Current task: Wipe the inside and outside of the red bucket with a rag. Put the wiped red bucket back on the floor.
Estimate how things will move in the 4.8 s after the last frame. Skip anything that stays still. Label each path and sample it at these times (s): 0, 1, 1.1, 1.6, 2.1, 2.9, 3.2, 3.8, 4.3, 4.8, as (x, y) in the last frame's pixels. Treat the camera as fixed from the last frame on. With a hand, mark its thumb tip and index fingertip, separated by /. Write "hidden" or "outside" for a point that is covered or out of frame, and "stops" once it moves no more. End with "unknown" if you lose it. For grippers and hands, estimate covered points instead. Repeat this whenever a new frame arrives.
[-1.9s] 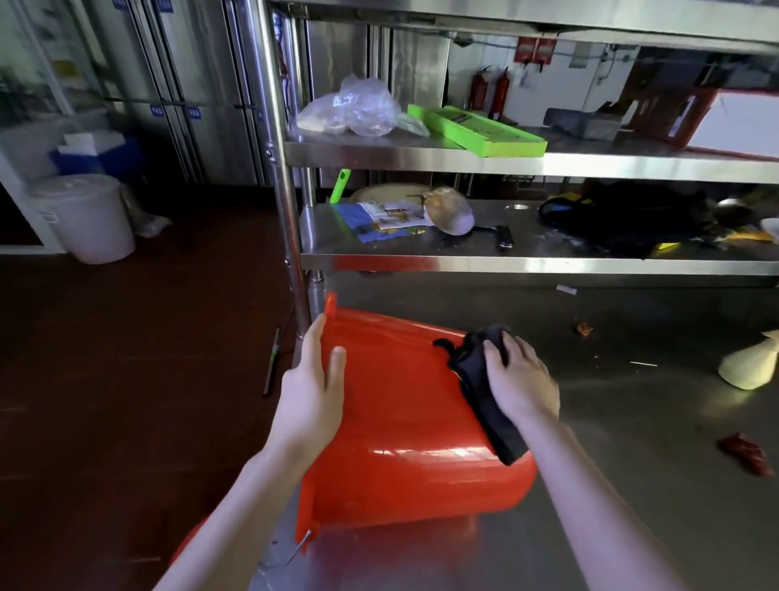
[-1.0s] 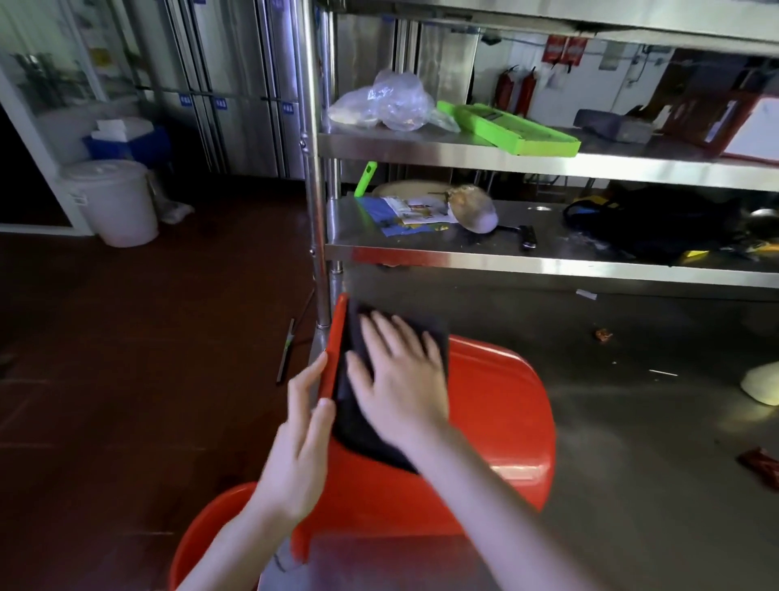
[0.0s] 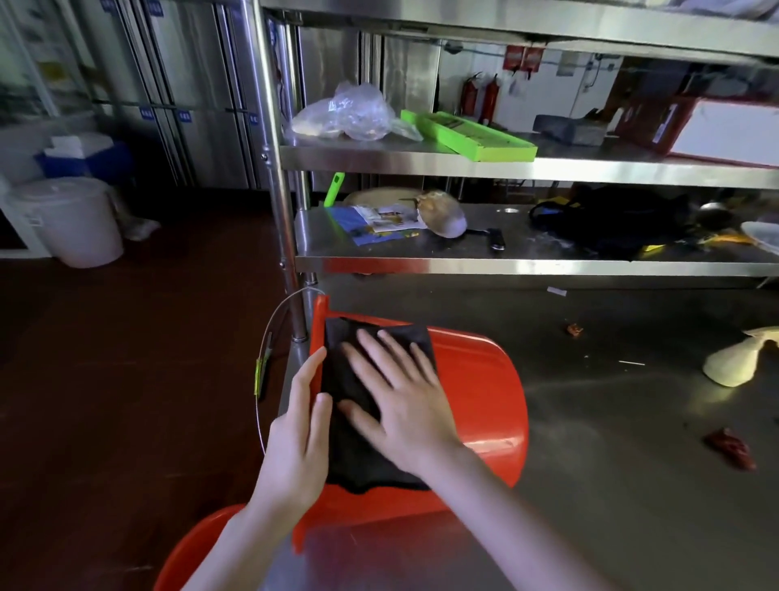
red plastic bucket with wire handle: (411, 424) (399, 442) (366, 433) (352, 421) (325, 426) (306, 396) (261, 381) (215, 410) (222, 397) (141, 412)
black and yellow rag: (377, 405) (379, 442) (433, 412) (326, 399) (320, 362) (417, 494) (401, 498) stops
left hand: (322, 392)/(321, 346) (310, 323)/(305, 306) (290, 345)/(288, 316) (250, 396)/(253, 352) (222, 414)/(223, 369) (261, 348)/(219, 291) (234, 354)/(204, 270) (235, 466)/(253, 398) outside outside
right hand: (345, 398)/(349, 348) (355, 442)/(360, 381) (415, 392)/(426, 353) (283, 396)/(290, 348) (269, 339)/(281, 316) (434, 566)/(421, 501) (373, 442)/(366, 396) (280, 342)/(301, 305) (302, 342)/(314, 303) (220, 342)/(235, 302)

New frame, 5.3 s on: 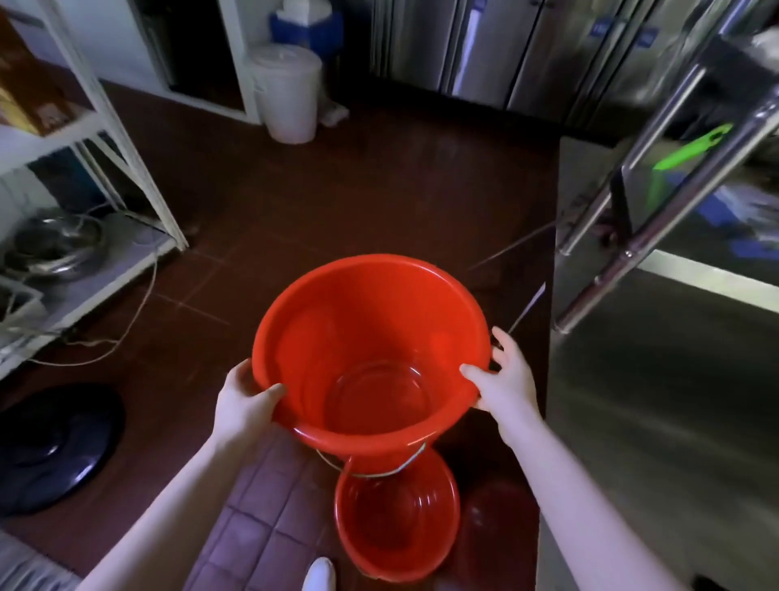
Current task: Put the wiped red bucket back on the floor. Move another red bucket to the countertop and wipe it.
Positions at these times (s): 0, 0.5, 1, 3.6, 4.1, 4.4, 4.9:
red plastic bucket with wire handle: (372, 359) (389, 372) (402, 377) hidden (442, 398) stops
red plastic bucket with dark specks: (397, 518) (397, 518) (397, 518) (768, 560) outside outside outside
black and yellow rag: (708, 585) (708, 585) (708, 585) (708, 585) (708, 585) outside outside
left hand: (284, 388)/(262, 359) (327, 392)/(317, 376) (352, 400)/(356, 391) (493, 408)/(468, 334) (708, 483)/(719, 463) (751, 444)/(775, 429) outside
right hand: (463, 365)/(494, 324) (452, 398)/(469, 367) (444, 404)/(458, 383) outside outside outside outside

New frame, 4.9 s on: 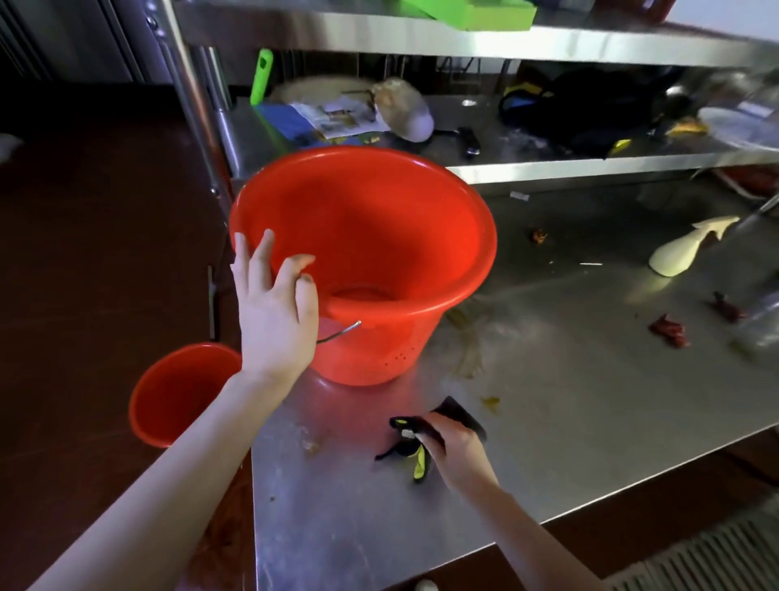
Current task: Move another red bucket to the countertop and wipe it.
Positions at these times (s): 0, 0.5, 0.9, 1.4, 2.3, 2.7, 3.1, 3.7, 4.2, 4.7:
red plastic bucket with dark specks: (363, 262) (447, 270) (476, 266) (482, 261) (505, 256) (505, 267) (509, 265) (496, 266) (487, 266) (498, 262)
black and yellow rag: (432, 436) (603, 282) (486, 299) (512, 272) (540, 272) (533, 243) (532, 288) (528, 271) (512, 229) (510, 225)
left hand: (297, 273)/(312, 260) (420, 295)/(410, 309) (431, 292)/(418, 307) (411, 273)/(407, 297) (487, 283)/(487, 308) (432, 265)/(423, 299) (434, 273)/(437, 301) (436, 280)/(433, 308) (436, 286)/(436, 312) (430, 288)/(424, 308)
right hand: (420, 430)/(417, 425) (659, 258)/(674, 281) (507, 283)/(487, 280) (527, 246)/(523, 263) (535, 288)/(519, 283) (555, 238)/(545, 249) (541, 290)/(518, 298) (524, 274)/(549, 257) (523, 243)/(539, 188) (528, 233)/(529, 176)

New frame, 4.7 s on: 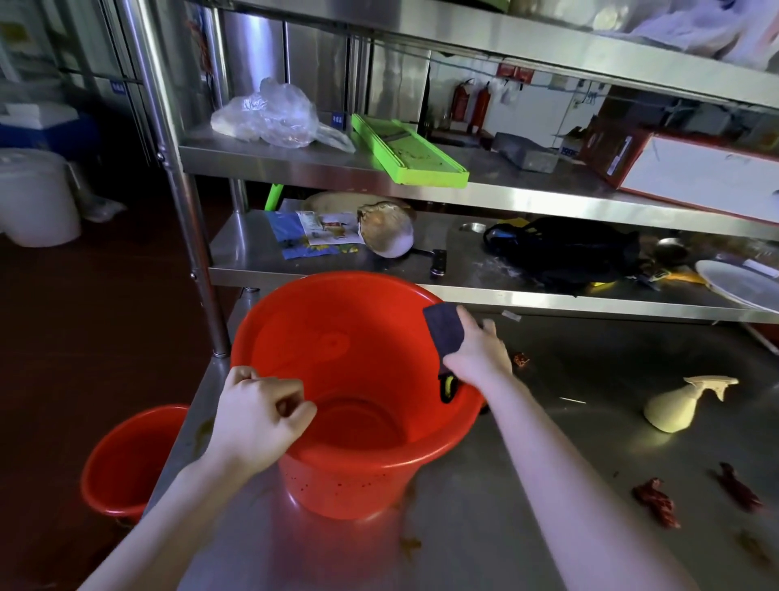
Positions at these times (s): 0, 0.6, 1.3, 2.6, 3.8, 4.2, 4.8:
red plastic bucket with dark specks: (355, 390) (334, 385) (340, 404) (359, 398) (354, 383) stops
black and yellow rag: (453, 347) (440, 383) (442, 407) (449, 411) (406, 440) (422, 409) (433, 400)
left hand: (299, 402)/(281, 423) (397, 437)/(357, 457) (313, 423)/(280, 454) (320, 405)/(291, 444) (335, 419)/(325, 455) (325, 399)/(314, 424) (295, 388)/(283, 398)
right hand: (452, 361)/(462, 305) (431, 381)/(410, 368) (434, 387)/(439, 398) (450, 382)/(450, 399) (400, 404)/(399, 420) (421, 382)/(421, 404) (437, 371)/(436, 393)

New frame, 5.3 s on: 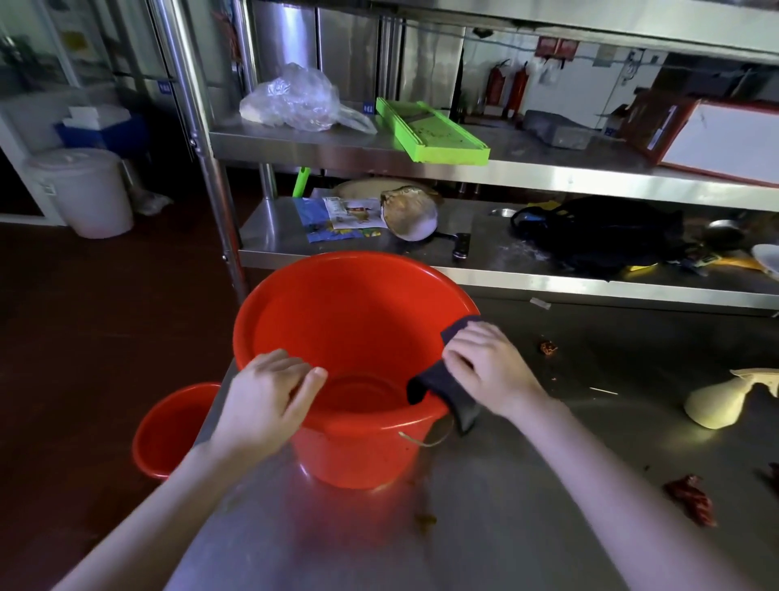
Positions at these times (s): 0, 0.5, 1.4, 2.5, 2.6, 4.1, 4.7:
red plastic bucket with dark specks: (357, 366) (361, 358) (364, 373) (368, 424) (362, 424) (294, 419) (304, 413)
black and yellow rag: (450, 375) (412, 412) (460, 382) (419, 504) (415, 502) (314, 441) (310, 423)
left hand: (319, 360)/(295, 397) (342, 389)/(325, 422) (318, 379)/(289, 403) (253, 475)/(221, 440) (250, 480)/(214, 451) (239, 518)/(163, 528) (233, 522)/(157, 533)
right hand: (447, 345)/(450, 362) (403, 378)/(407, 399) (450, 352)/(456, 369) (396, 521)/(398, 503) (379, 516)/(382, 480) (285, 443)/(294, 412) (284, 424)/(295, 397)

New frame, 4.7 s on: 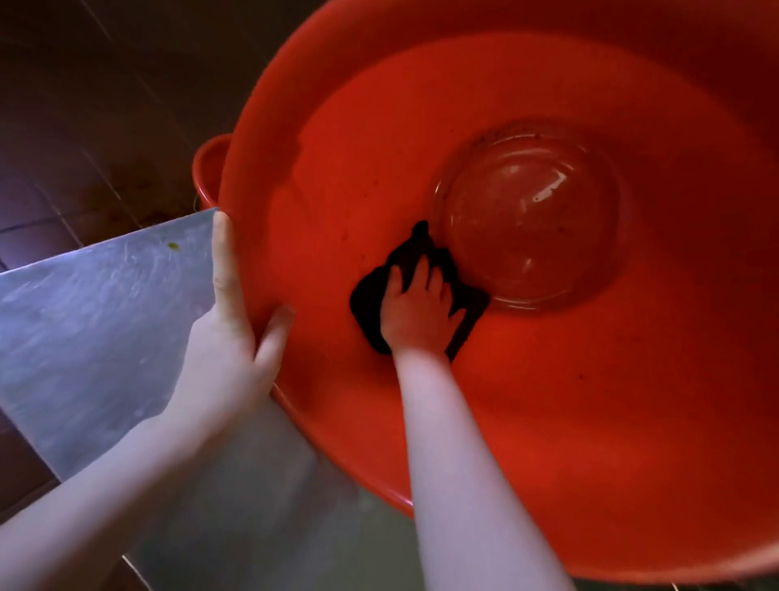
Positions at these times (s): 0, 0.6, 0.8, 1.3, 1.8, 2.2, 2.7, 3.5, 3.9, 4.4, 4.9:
red plastic bucket with dark specks: (511, 286) (587, 369) (562, 364) (596, 372) (579, 361) (554, 310) (552, 292) (632, 367) (607, 350) (602, 357) (606, 358)
black and yellow rag: (416, 299) (444, 360) (455, 342) (507, 384) (442, 378) (409, 361) (460, 306) (521, 378) (482, 372) (498, 340) (487, 339)
left hand: (284, 309)/(210, 216) (331, 335)/(305, 234) (352, 264)/(360, 156) (375, 368)/(350, 301) (370, 361)/(344, 321) (356, 333)/(322, 306) (359, 344)/(333, 338) (446, 331)/(453, 241) (407, 358)/(393, 283) (410, 362)/(402, 289) (412, 375)/(404, 307)
right hand: (397, 269)/(424, 257) (431, 323)/(460, 315) (441, 310)/(466, 299) (479, 348)/(503, 337) (425, 339)/(453, 316) (377, 323)/(416, 291) (443, 272)/(461, 262) (503, 345)/(520, 331) (455, 341)/(479, 309) (490, 303)/(507, 298) (479, 302)/(498, 295)

